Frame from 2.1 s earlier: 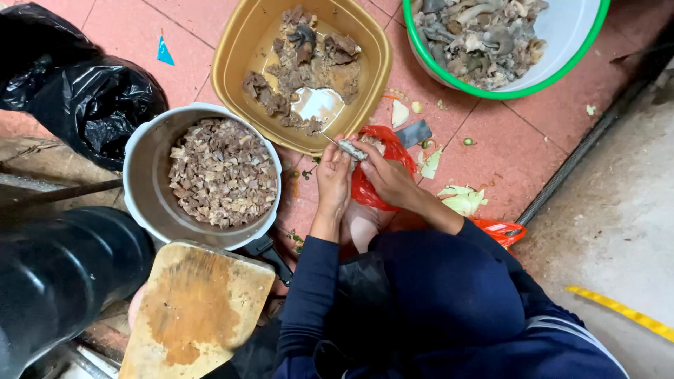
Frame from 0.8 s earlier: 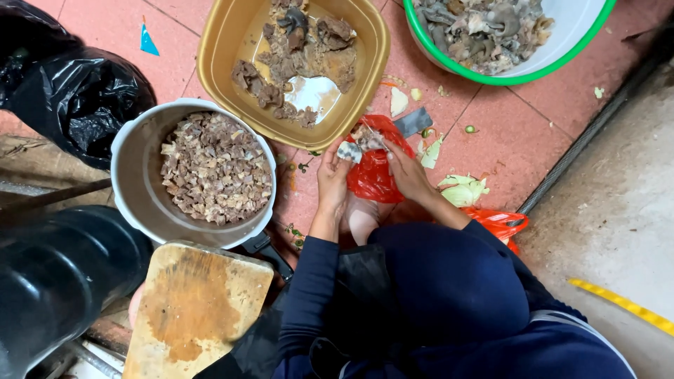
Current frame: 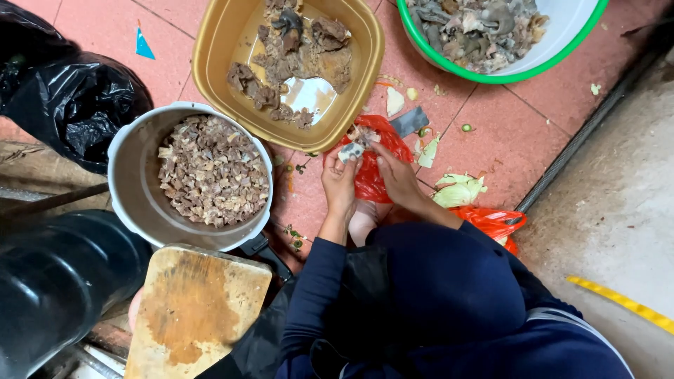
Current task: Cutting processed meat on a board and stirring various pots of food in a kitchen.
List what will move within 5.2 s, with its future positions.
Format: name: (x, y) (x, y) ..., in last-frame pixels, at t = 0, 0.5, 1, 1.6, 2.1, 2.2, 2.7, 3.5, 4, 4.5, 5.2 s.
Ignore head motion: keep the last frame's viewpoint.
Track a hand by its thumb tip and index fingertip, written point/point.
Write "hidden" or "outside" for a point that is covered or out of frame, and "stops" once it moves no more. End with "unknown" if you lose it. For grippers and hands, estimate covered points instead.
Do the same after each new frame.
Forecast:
red-handled kitchen knife: (365, 140) (375, 136) (188, 211) (185, 311) (171, 321) (177, 319) (191, 313) (204, 306) (191, 310) (204, 322) (227, 337)
small grey-white meat piece: (351, 152) (298, 192) (171, 314) (177, 310) (169, 317) (173, 317) (176, 316) (183, 306) stops
left hand: (353, 157)/(342, 144) (309, 195)/(293, 185) (186, 307)/(168, 308) (183, 299)/(178, 304) (182, 304)/(175, 310) (183, 303)/(176, 311) (185, 306)/(177, 312) (198, 303)/(188, 305) (198, 302)/(195, 304) (195, 307)/(194, 309) (185, 293)/(178, 286)
right hand: (382, 161)/(372, 143) (383, 149)/(390, 148) (222, 211)/(189, 194) (225, 301)/(190, 303) (206, 308)/(171, 317) (215, 306)/(179, 314) (232, 298)/(198, 306) (246, 298)/(211, 298) (229, 302)/(197, 304) (242, 318)/(213, 314) (256, 337)/(231, 327)

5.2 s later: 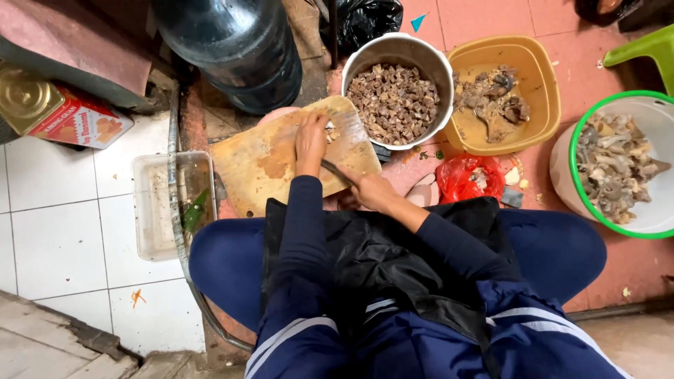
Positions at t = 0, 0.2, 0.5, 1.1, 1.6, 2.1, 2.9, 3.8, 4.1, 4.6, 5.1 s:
red-handled kitchen knife: (335, 171) (323, 174) (346, 121) (330, 143) (315, 140) (454, 79) (507, 107) (498, 120) (501, 121) (479, 109) (375, 103)
brown cooked meat chunk: (516, 109) (516, 109) (516, 109) (516, 109) (516, 109) (516, 109) hidden (456, 133) (462, 133) (422, 118) (288, 149)
left hand: (325, 130)/(330, 120) (318, 123)/(318, 113) (319, 141)/(319, 136) (319, 138)/(315, 136) (314, 141)/(314, 141) (343, 126)/(337, 117) (441, 115)/(442, 107) (461, 109)/(469, 100) (473, 139)/(470, 95) (433, 126)/(427, 95) (310, 172)/(309, 142)
right hand: (353, 187)/(341, 169) (326, 188)/(326, 186) (363, 151)/(351, 127) (351, 168)/(336, 144) (338, 163)/(322, 142) (471, 105)/(456, 75) (518, 108)/(526, 100) (504, 135)/(504, 122) (510, 139)/(507, 124) (471, 139)/(484, 110) (400, 127)/(391, 113)

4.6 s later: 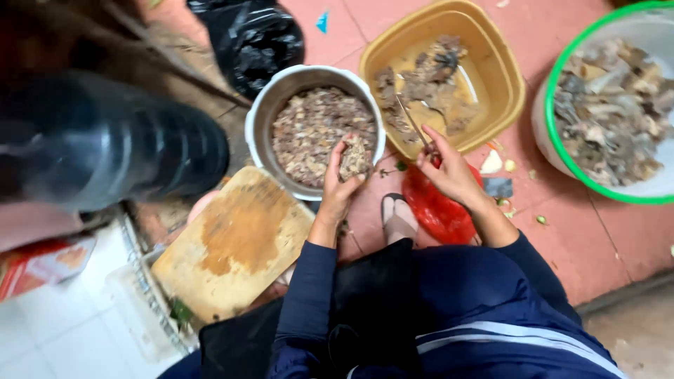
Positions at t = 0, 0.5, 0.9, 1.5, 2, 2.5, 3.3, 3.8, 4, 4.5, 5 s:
red-handled kitchen knife: (416, 128) (281, 186) (276, 244) (255, 240) (263, 241) (285, 228) (383, 128) (418, 118) (418, 120) (412, 122) (399, 157)
brown cooked meat chunk: (355, 158) (230, 238) (241, 232) (236, 240) (234, 242) (204, 258) stops
small grey-brown meat piece: hidden hidden hidden hidden hidden (246, 237) (355, 183) (400, 166) (400, 171) (395, 177) (391, 153)
left hand: (362, 178)/(347, 137) (262, 253)/(246, 227) (246, 233)/(219, 235) (243, 240)/(219, 243) (238, 238)/(215, 241) (230, 242)/(222, 231) (359, 195)/(349, 178) (398, 181)/(393, 169) (396, 184)/(391, 175) (396, 192)/(383, 155) (393, 168)/(382, 152)
right hand: (419, 166)/(422, 128) (319, 203)/(304, 187) (285, 248)/(280, 233) (289, 246)/(289, 241) (291, 247)/(290, 238) (309, 240)/(325, 227) (381, 171)/(378, 160) (401, 158)/(403, 148) (404, 157)/(403, 153) (391, 167)/(395, 160) (420, 170)/(408, 155)

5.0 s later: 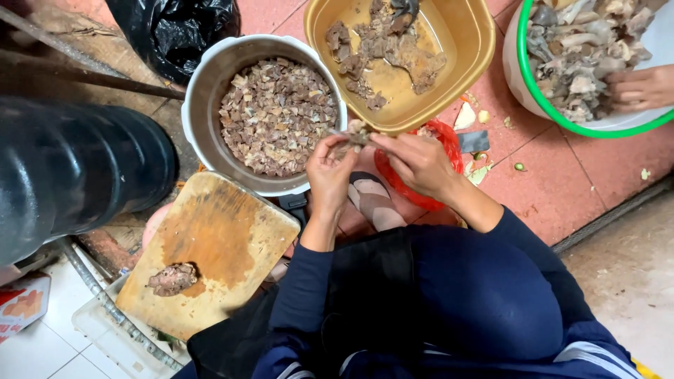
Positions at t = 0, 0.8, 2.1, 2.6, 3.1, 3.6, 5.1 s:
red-handled kitchen knife: (363, 140) (400, 122) (446, 132) (421, 157) (462, 136) (304, 151) (247, 245)
small grey-brown meat piece: (355, 134) (385, 137) (414, 154) (412, 159) (322, 177) (221, 238) (228, 233)
left hand: (360, 150)/(345, 134) (381, 143)/(373, 130) (417, 162)/(412, 152) (420, 168)/(419, 158) (328, 184)/(311, 165) (233, 247)/(223, 243) (233, 230)/(228, 230)
right hand: (389, 150)/(373, 136) (416, 132)/(398, 116) (457, 160)/(448, 144) (434, 177)/(429, 161) (455, 155)/(464, 149) (343, 171)/(318, 145) (287, 260)/(257, 241)

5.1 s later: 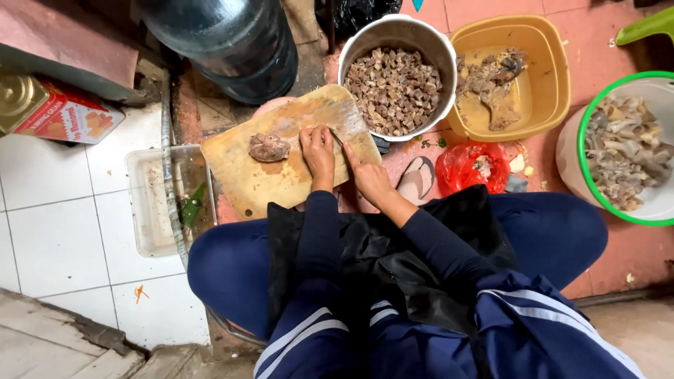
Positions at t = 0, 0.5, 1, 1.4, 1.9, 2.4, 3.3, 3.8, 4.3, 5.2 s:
red-handled kitchen knife: (339, 141) (328, 136) (326, 137) (327, 139) (337, 147) (322, 137) (325, 147) (335, 147) (327, 144) (327, 144)
left hand: (326, 131)/(324, 127) (322, 135)/(321, 132) (321, 135)/(320, 132) (320, 136)/(319, 133) (320, 137)/(318, 137) (319, 140)/(318, 138) stops
right hand: (361, 169)/(347, 143) (356, 161)/(339, 139) (353, 166)/(335, 142) (353, 165)/(335, 142) (350, 167)/(342, 146) (346, 155)/(328, 136) (351, 164)/(331, 146) (353, 168)/(343, 148) (451, 113)/(434, 95) (636, 160)/(635, 167)

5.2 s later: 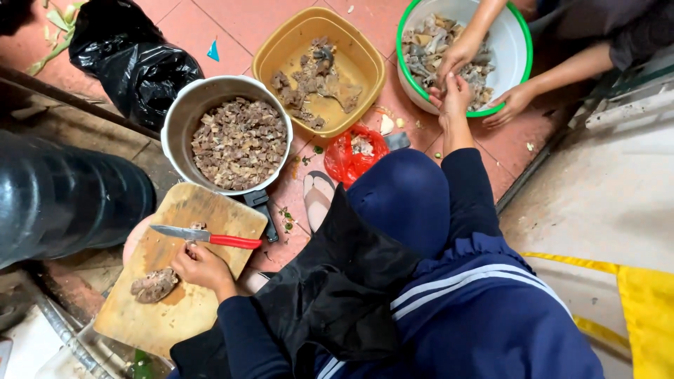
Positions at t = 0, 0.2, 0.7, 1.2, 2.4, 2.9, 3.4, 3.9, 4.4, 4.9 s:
red-handled kitchen knife: (205, 236) (205, 236) (205, 236) (205, 236) (193, 227) (208, 251) (221, 244) (198, 234) (193, 245) (183, 259)
brown cooked meat chunk: (155, 284) (155, 284) (155, 284) (155, 284) (155, 284) (155, 284) (155, 284) (163, 276) (173, 255) (176, 258)
left hand: (192, 245)/(185, 244) (192, 245)/(186, 243) (188, 244)/(183, 243) (189, 244)/(183, 243) (193, 250)/(182, 248) (192, 250)/(186, 247) (192, 249)/(187, 246) (162, 285)/(131, 288) (181, 257)/(159, 261) (183, 255)/(168, 260)
right hand: (451, 71)/(458, 74) (454, 83)/(452, 80) (422, 99)/(420, 92) (430, 101)/(427, 103) (226, 240)/(215, 225) (240, 249)/(214, 248) (241, 249)/(224, 239) (222, 248)/(202, 234) (230, 255)/(203, 246) (224, 257)/(197, 256)

